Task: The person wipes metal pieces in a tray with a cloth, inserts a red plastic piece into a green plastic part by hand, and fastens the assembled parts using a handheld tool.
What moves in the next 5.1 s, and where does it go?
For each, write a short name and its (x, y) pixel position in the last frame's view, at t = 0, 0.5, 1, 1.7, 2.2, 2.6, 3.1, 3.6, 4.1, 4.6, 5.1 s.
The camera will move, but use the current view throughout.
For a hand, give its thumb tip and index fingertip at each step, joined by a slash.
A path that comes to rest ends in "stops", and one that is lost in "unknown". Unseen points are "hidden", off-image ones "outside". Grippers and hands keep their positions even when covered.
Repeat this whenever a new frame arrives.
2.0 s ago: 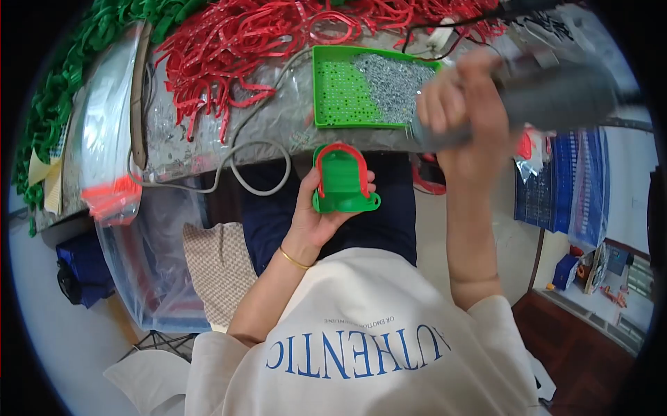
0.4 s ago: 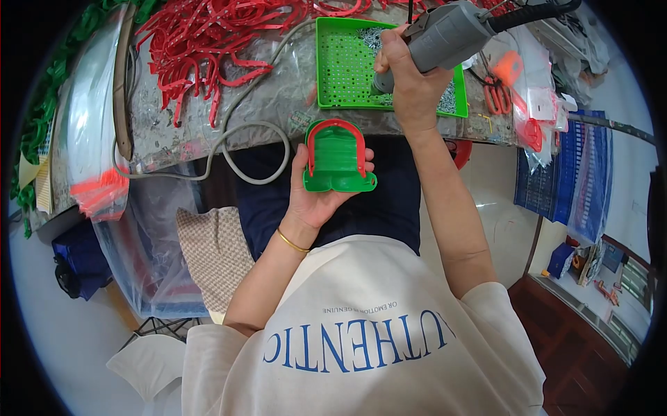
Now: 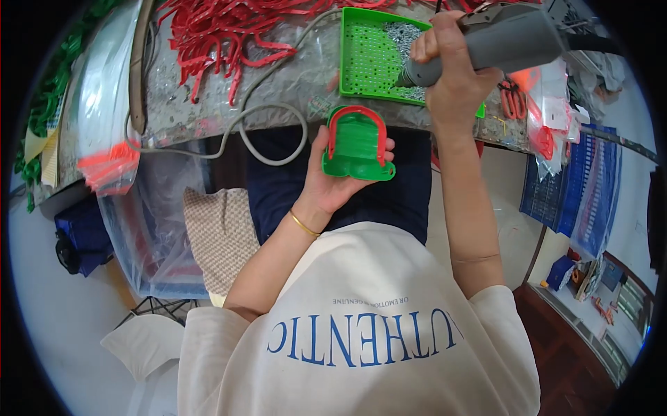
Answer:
gray electric screwdriver: (490, 48) (455, 93) (457, 102) (566, 149) (603, 55) hidden hidden hidden hidden hidden hidden
green plastic jaw shell: (356, 147) (361, 155) (360, 158) (343, 160) (174, 203) hidden hidden hidden (184, 160) stops
red U-shaped teeth piece: (357, 110) (342, 121) (343, 123) (346, 125) hidden hidden hidden hidden hidden hidden hidden
green plastic jaw shell: hidden hidden hidden hidden outside outside outside outside (278, 139) (215, 125) (238, 110)
left hand: (313, 123)/(376, 125) (323, 123)/(374, 120) (324, 126)/(369, 122) (305, 139)/(347, 130) (154, 210)/(172, 199) (144, 138)/(137, 134) outside outside (251, 121)/(264, 78) (178, 136)/(228, 87) (201, 119)/(246, 83)
right hand: (437, 22)/(439, 18) (361, 85)/(362, 80) (361, 96)/(364, 95) (479, 147)/(445, 75) (567, 22)/(554, 16) (577, 48)/(586, 37) (502, 90)/(515, 69) (399, 90)/(399, 67) (313, 100)/(309, 81) (264, 58)/(270, 53) (276, 38)/(278, 30)

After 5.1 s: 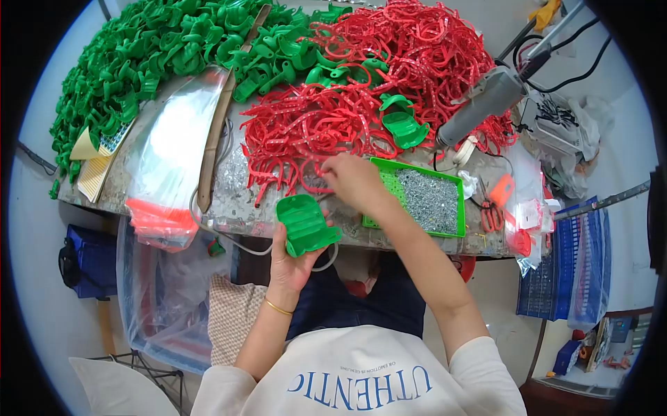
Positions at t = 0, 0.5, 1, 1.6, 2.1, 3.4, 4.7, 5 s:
gray electric screwdriver: (480, 105) (480, 105) (480, 105) (480, 105) (480, 105) (480, 105) (471, 165) (457, 177)
green plastic jaw shell: (305, 225) (313, 223) (345, 212) (374, 223) (370, 226) (375, 239) (394, 264) (392, 261)
red U-shaped teeth piece: (313, 175) (349, 125) (335, 184) (366, 202) (380, 201) (372, 210) (394, 240) (392, 238)
left hand: (277, 223)/(305, 206) (283, 218)/(314, 204) (311, 206)/(342, 194) (357, 226)/(361, 202) (358, 230)/(360, 201) (372, 250)/(361, 205) (371, 251)/(404, 254) (370, 248)/(403, 252)
right hand: (328, 177)/(329, 170) (368, 134)/(358, 127) (360, 195)/(357, 184) (388, 207)/(392, 203) (392, 214)/(390, 211) (389, 221)/(390, 218) (456, 147)/(449, 134) (424, 170)/(425, 165)

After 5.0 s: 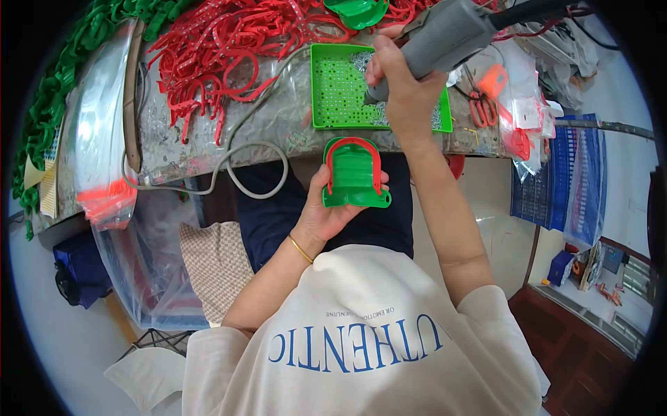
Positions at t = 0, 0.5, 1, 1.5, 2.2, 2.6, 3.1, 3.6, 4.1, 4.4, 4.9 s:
gray electric screwdriver: (432, 47) (411, 55) (416, 57) (450, 73) (451, 84) (488, 70) (422, 63) (410, 72) (432, 67) (473, 94) (462, 111)
green plastic jaw shell: (353, 174) (351, 172) (348, 170) (352, 170) (353, 172) (352, 171) (341, 172) (340, 168) stops
red U-shaped teeth piece: (352, 141) (350, 140) (346, 138) (350, 136) (351, 137) (351, 130) (340, 134) (337, 133) stops
left hand: (321, 160)/(370, 157) (317, 158)/(366, 154) (315, 157)/(364, 154) (316, 155)/(367, 148) (318, 157)/(369, 151) (317, 154)/(368, 147) (299, 157)/(360, 150) (301, 155)/(351, 142) (301, 155)/(349, 139) (300, 156)/(352, 145) (299, 158)/(345, 144)
right hand: (378, 42)/(379, 35) (364, 54)/(367, 51) (368, 53)/(373, 47) (381, 69)/(381, 54) (382, 77)/(382, 65) (419, 60)/(412, 38) (374, 61)/(376, 52) (363, 71)/(368, 62) (375, 62)/(380, 51) (415, 90)/(407, 73) (393, 113)/(387, 97)

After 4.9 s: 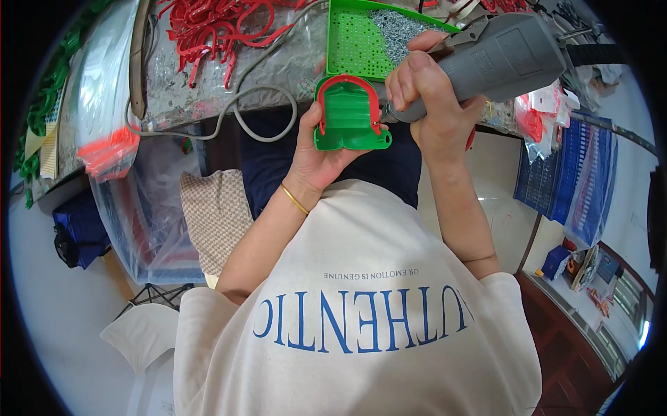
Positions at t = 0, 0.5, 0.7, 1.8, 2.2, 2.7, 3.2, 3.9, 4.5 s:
gray electric screwdriver: (482, 68) (475, 84) (481, 91) (419, 15) (429, 14) (400, 42) (387, 56) (398, 66) outside
green plastic jaw shell: (348, 114) (349, 117) (349, 119) (342, 116) (339, 116) (340, 131) (336, 134) (296, 134) (178, 160)
red U-shaped teeth piece: (347, 79) (348, 80) (348, 82) (341, 83) (336, 81) (320, 94) (317, 99) (296, 95) hidden
left hand: (311, 99)/(358, 92) (310, 104)/(355, 92) (311, 102)/(357, 95) (302, 101)/(357, 99) (299, 100)/(356, 97) (303, 103)/(351, 96) (302, 104)/(348, 94) (258, 125)/(295, 101) (178, 179)/(176, 177)
right hand: (413, 55)/(408, 41) (404, 74)/(402, 64) (407, 86)/(404, 64) (377, 12)/(381, 8) (383, 8)/(387, 4) (328, 49)/(324, 33) (319, 67)/(317, 56) (411, 55)/(354, 21) outside

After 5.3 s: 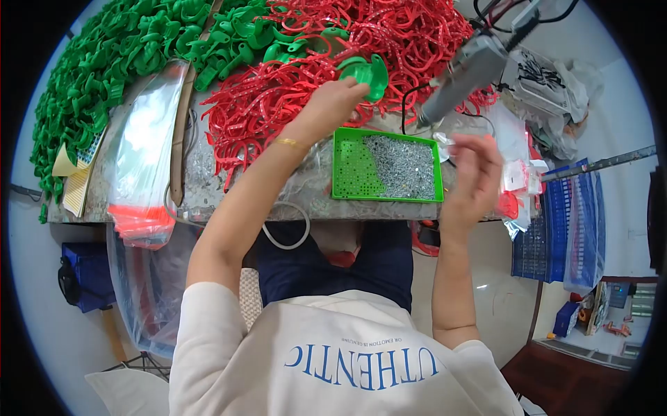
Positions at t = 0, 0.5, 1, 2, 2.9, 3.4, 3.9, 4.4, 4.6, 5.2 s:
green plastic jaw shell: (365, 78) (315, 176) (269, 198) (302, 197) (341, 242) (345, 230) (355, 222) (362, 218) (362, 208) (366, 210)
red U-shaped teeth piece: hidden hidden (325, 104) (313, 191) (354, 205) (348, 194) (352, 184) (361, 185) (369, 180) (370, 178)
left hand: (356, 105)/(356, 101) (279, 210)/(277, 177) (228, 194)/(268, 171) (265, 181)/(313, 171) (319, 213)/(364, 213) (314, 212)/(353, 204) (320, 208)/(356, 197) (349, 225)/(360, 190) (353, 221)/(358, 185) (361, 224)/(359, 182)
right hand: (470, 151)/(475, 131) (338, 169)/(336, 158) (320, 109)/(330, 100) (339, 174)/(328, 175) (345, 216)/(341, 219) (357, 184)/(349, 167) (376, 201)/(376, 186) (384, 195)/(383, 185) (387, 191)/(385, 187) (385, 193)/(384, 191)

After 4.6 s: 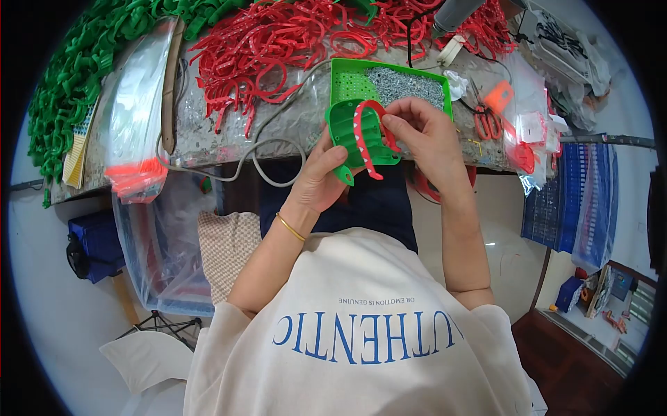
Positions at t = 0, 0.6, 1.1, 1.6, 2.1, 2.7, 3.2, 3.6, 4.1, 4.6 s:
gray electric screwdriver: (456, 11) (456, 11) (456, 11) (456, 11) (456, 11) (456, 11) outside (436, 32) (413, 63) (402, 68)
green plastic jaw shell: (357, 136) (362, 137) (364, 139) (362, 142) (362, 152) (354, 158) (367, 178) (364, 175) (359, 170) (355, 168)
red U-shaped teeth piece: (366, 106) (368, 106) (362, 106) (360, 110) (360, 117) (353, 127) (368, 146) (363, 144) (360, 141) (355, 140)
left hand: (345, 148)/(355, 113) (353, 152)/(355, 109) (357, 157)/(354, 112) (364, 158)/(353, 111) (345, 158)/(360, 120) (329, 154)/(356, 124) (345, 173)/(374, 143) (342, 169)/(371, 145) (337, 163)/(370, 149) (329, 158)/(370, 152)
right hand: (387, 119)/(385, 115) (385, 122)/(385, 120) (381, 123)/(382, 121) (381, 126)/(381, 123) (383, 135)/(377, 115) (385, 130)/(387, 114) (446, 14)/outside (429, 47)/(401, 31) (375, 63)/(380, 57) (365, 70)/(369, 65)

